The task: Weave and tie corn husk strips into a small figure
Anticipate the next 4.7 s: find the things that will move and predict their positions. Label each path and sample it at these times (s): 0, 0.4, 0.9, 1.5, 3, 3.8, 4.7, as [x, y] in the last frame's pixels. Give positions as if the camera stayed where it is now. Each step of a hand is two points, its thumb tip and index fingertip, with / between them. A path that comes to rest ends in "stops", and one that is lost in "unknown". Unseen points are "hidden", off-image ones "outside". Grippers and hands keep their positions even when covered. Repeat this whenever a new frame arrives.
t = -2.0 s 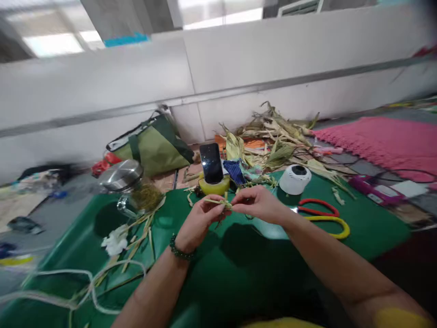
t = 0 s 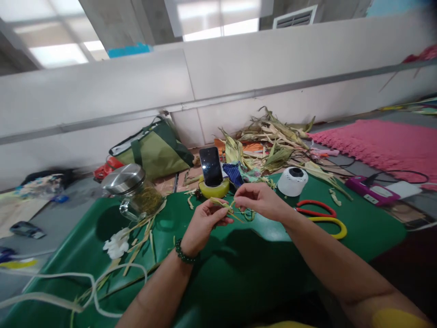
woven corn husk figure bundle: [227, 206] [228, 208] [230, 208] [229, 206] [221, 211] [213, 211] [219, 210]
scissors with red and yellow handles: [306, 216] [306, 216] [306, 216] [306, 216] [287, 227] [276, 229] [281, 224]
left hand: [230, 207]/[226, 204] [233, 209]/[226, 206] [233, 208]/[227, 205] [232, 206]/[228, 201] [227, 212]/[222, 210] [230, 213]/[226, 213] [227, 212]/[220, 213]
right hand: [233, 202]/[235, 203] [232, 212]/[231, 199] [231, 212]/[230, 196] [231, 208]/[230, 194] [277, 253]/[273, 217] [262, 241]/[277, 228] [270, 236]/[273, 215]

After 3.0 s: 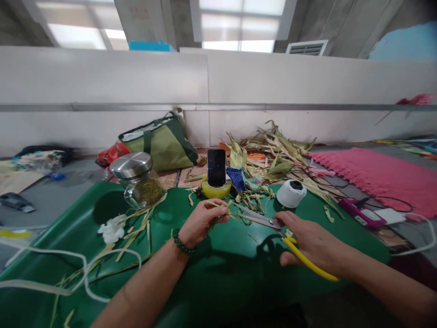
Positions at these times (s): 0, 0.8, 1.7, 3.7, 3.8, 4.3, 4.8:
woven corn husk figure bundle: [225, 209] [218, 208] [223, 208] [226, 206] [227, 207] [226, 206] [217, 197]
scissors with red and yellow handles: [286, 233] [274, 233] [280, 229] hidden [294, 241] [294, 241] [281, 228]
left hand: [232, 210]/[226, 208] [235, 211]/[229, 212] [232, 210]/[224, 211] [227, 209]/[222, 204] [227, 209]/[223, 204] [227, 209]/[222, 204] [220, 197]/[212, 193]
right hand: [273, 257]/[272, 223] [260, 244]/[274, 234] [268, 239]/[272, 221] unknown

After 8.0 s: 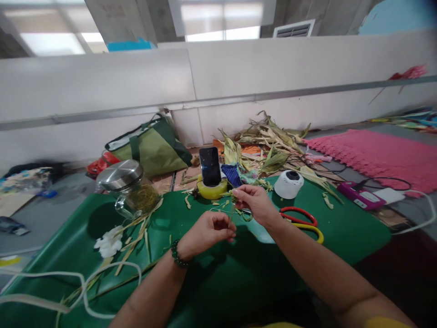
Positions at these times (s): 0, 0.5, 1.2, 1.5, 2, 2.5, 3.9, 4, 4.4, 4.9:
woven corn husk figure bundle: [233, 204] [225, 210] [224, 202] [225, 202] [224, 208] [220, 208] [230, 223] [232, 223] [225, 213] [219, 212]
left hand: [239, 235]/[233, 228] [231, 208]/[232, 218] [232, 211]/[229, 215] [233, 211]/[232, 218] [228, 208]/[226, 208] [223, 203]/[219, 213] [229, 207]/[232, 207] [236, 219]/[239, 214] [234, 219]/[229, 215] [224, 201]/[218, 204]
right hand: [231, 192]/[234, 197] [225, 204]/[227, 205] [232, 196]/[227, 194] [226, 208]/[226, 197] [223, 216]/[225, 198] [219, 218]/[224, 202] [236, 238]/[234, 215] [238, 234]/[236, 216] [253, 201]/[253, 201] [266, 188]/[262, 184]

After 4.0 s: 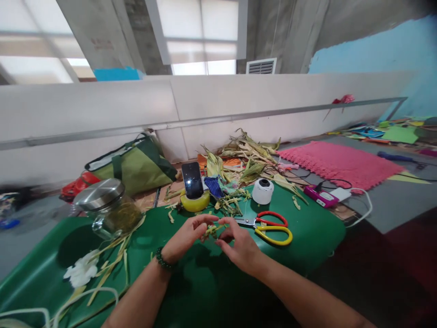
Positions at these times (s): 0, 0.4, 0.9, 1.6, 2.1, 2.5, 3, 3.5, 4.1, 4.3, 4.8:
woven corn husk figure bundle: [211, 231] [204, 223] [199, 222] [206, 202] [197, 209] [201, 211] [199, 210] [201, 210] [196, 207] stops
left hand: [213, 226]/[218, 222] [212, 227]/[209, 225] [203, 211]/[199, 214] [220, 199]/[212, 191] [202, 199]/[199, 196] [207, 201]/[205, 199] [203, 199]/[203, 198] [197, 193]/[202, 195] [204, 200]/[204, 194] [200, 197]/[200, 192] [201, 199]/[201, 193]
right hand: [218, 242]/[216, 225] [231, 209]/[232, 209] [243, 197]/[240, 194] [219, 207]/[215, 201] [228, 208]/[225, 205] [232, 197]/[231, 201] [231, 206]/[228, 203] [206, 197]/[193, 197] [236, 182]/[236, 184] [228, 170]/[226, 172] [208, 200]/[202, 202]

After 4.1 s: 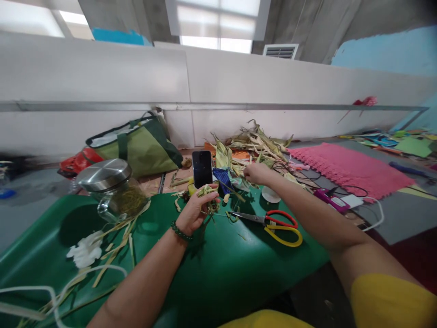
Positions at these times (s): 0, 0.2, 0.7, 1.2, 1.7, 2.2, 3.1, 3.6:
woven corn husk figure bundle: [209, 200] [207, 199] [211, 201] [199, 196] [198, 190] [192, 189] [172, 180] [169, 180]
left hand: [219, 193]/[217, 187] [214, 190]/[213, 184] [216, 192]/[215, 185] [204, 195]/[206, 184] [209, 191]/[205, 183] [205, 190]/[200, 183] [174, 176]/[171, 172] [174, 176]/[171, 170]
right hand: [248, 176]/[246, 178] [244, 164]/[240, 165] [225, 194]/[217, 196] [225, 208]/[215, 201] [223, 192]/[226, 193] [235, 187]/[236, 189] [216, 243]/[216, 251] [230, 201]/[225, 201]

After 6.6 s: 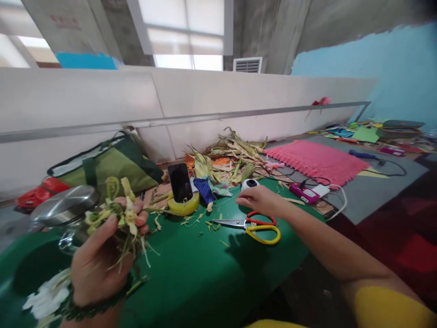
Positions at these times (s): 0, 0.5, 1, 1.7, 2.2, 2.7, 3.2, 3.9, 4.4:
woven corn husk figure bundle: [119, 219] [128, 219] [118, 224] [130, 224] [138, 222] [144, 224] [140, 224] [137, 225] [135, 227]
scissors with red and yellow handles: [251, 226] [251, 226] [251, 226] [249, 227] [267, 212] [280, 201] stops
blue patterned cloth: [203, 190] [209, 160] hidden hidden hidden hidden hidden hidden hidden
left hand: [126, 217]/[121, 204] [128, 218]/[129, 215] [118, 226]/[119, 222] [131, 223]/[133, 218] [141, 221]/[141, 215] [145, 223]/[145, 216] [142, 225]/[140, 218] [139, 224]/[140, 221] [139, 222]/[140, 223]
right hand: [235, 200]/[240, 203] [212, 149]/[211, 151] [190, 173]/[191, 175] [260, 226]/[251, 222] unknown

